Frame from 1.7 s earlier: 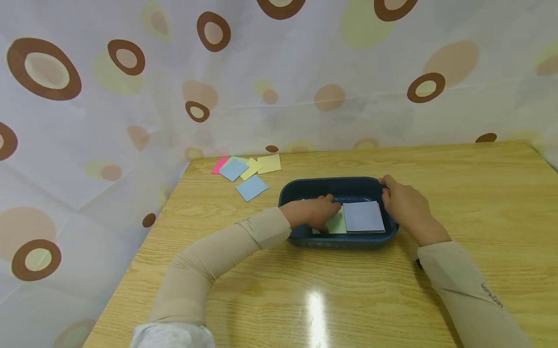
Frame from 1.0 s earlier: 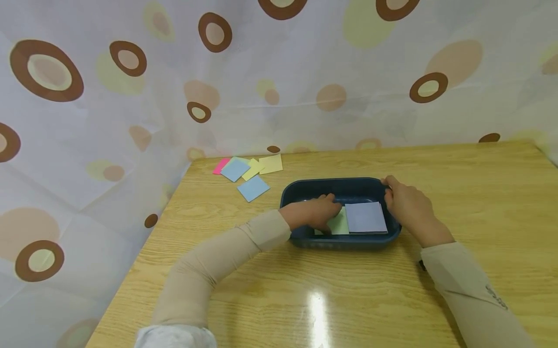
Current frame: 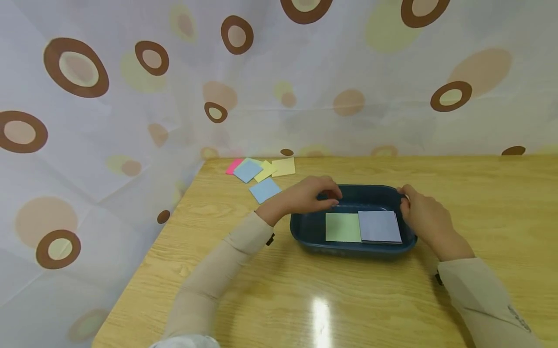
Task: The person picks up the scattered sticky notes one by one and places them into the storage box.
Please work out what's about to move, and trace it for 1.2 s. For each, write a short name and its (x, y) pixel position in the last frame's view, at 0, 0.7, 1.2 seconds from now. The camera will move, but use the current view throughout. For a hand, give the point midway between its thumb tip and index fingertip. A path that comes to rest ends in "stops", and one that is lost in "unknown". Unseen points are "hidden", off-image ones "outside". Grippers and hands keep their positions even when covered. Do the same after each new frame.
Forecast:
left hand: (342, 200) (279, 160) (258, 172)

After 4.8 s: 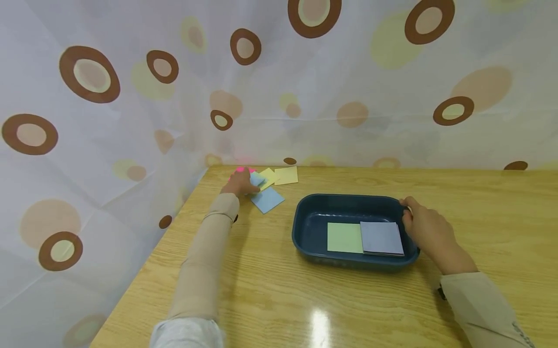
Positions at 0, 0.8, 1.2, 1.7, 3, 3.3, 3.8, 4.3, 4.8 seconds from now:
light blue sticky note pad: (255, 180) (281, 171) (321, 187) (343, 221) (349, 236) stops
left hand: (261, 183) (285, 175) (321, 191) (343, 223) (351, 239) (350, 240) (351, 232) (312, 179) (276, 188)

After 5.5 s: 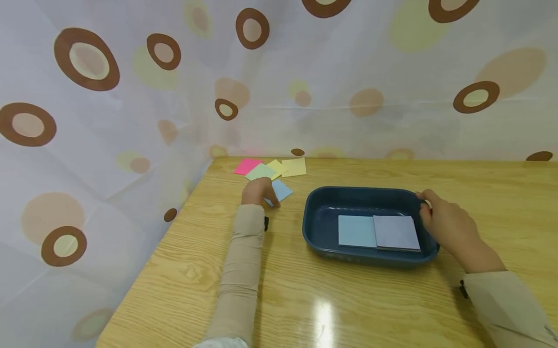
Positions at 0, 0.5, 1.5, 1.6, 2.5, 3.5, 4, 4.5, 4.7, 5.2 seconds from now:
light blue sticky note pad: (278, 191) (281, 193) (288, 177) (292, 175) (364, 231) (364, 233) (359, 234) stops
left hand: (282, 198) (286, 198) (292, 187) (295, 185) (362, 230) (364, 231) (364, 212) (291, 168) (278, 178) (272, 178)

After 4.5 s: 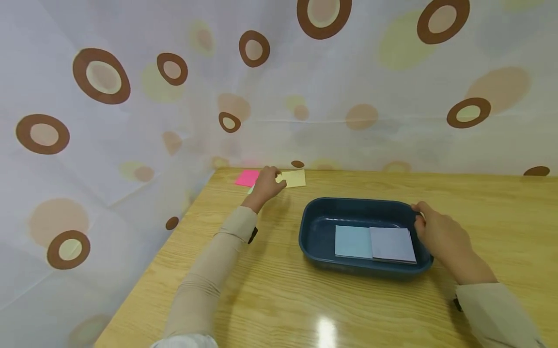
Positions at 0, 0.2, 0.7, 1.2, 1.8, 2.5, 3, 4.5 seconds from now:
pale green sticky note pad: (254, 189) (267, 183) (268, 184) (267, 185) (279, 183) (343, 208) (354, 232) (360, 241)
left hand: (290, 178) (278, 187) (272, 187) (272, 190) (284, 188) (343, 209) (355, 230) (362, 240)

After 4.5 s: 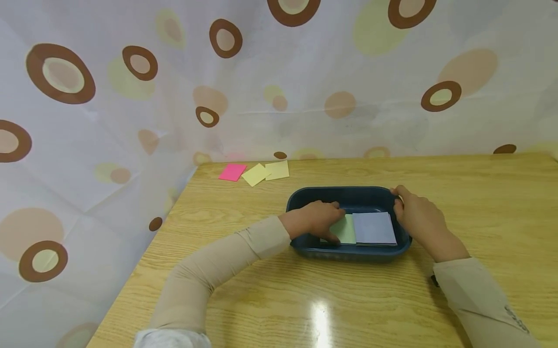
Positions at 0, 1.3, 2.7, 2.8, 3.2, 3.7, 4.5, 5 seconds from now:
yellow sticky note pad: (255, 174) (257, 172) (260, 171) (264, 168) (301, 174) (334, 217) (339, 226) (342, 231)
left hand: (345, 228) (265, 169) (267, 174) (270, 171) (305, 176) (337, 214) unknown

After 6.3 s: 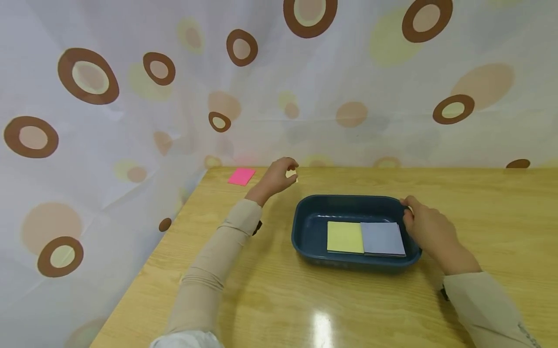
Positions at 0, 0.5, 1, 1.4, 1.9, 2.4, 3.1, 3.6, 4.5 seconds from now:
pale yellow sticky note pad: (290, 175) (287, 175) (289, 177) (289, 177) (286, 180) (283, 184) (289, 181) (330, 189) (350, 236)
left hand: (304, 171) (294, 181) (290, 179) (291, 183) (289, 188) (287, 189) (292, 186) (332, 188) (353, 232)

